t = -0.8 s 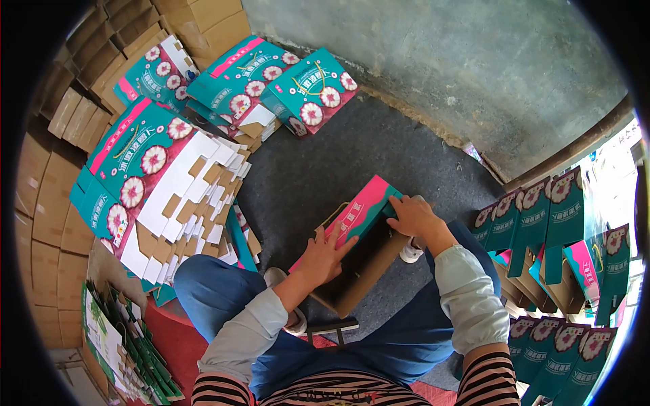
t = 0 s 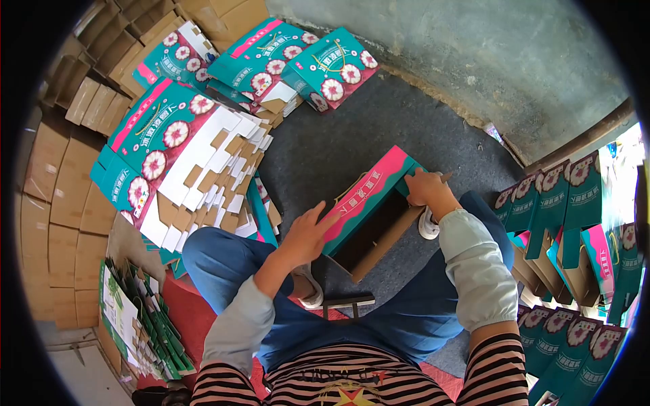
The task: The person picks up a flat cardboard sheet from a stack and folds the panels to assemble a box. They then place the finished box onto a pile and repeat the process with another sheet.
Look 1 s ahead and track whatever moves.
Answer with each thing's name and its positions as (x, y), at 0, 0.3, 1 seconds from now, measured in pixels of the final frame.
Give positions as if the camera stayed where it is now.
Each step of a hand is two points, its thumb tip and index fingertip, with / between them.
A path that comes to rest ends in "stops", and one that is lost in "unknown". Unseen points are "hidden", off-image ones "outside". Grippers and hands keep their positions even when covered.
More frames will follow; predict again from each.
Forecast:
left hand: (332, 242)/(340, 216) (354, 254)/(348, 225) (361, 272)/(355, 252)

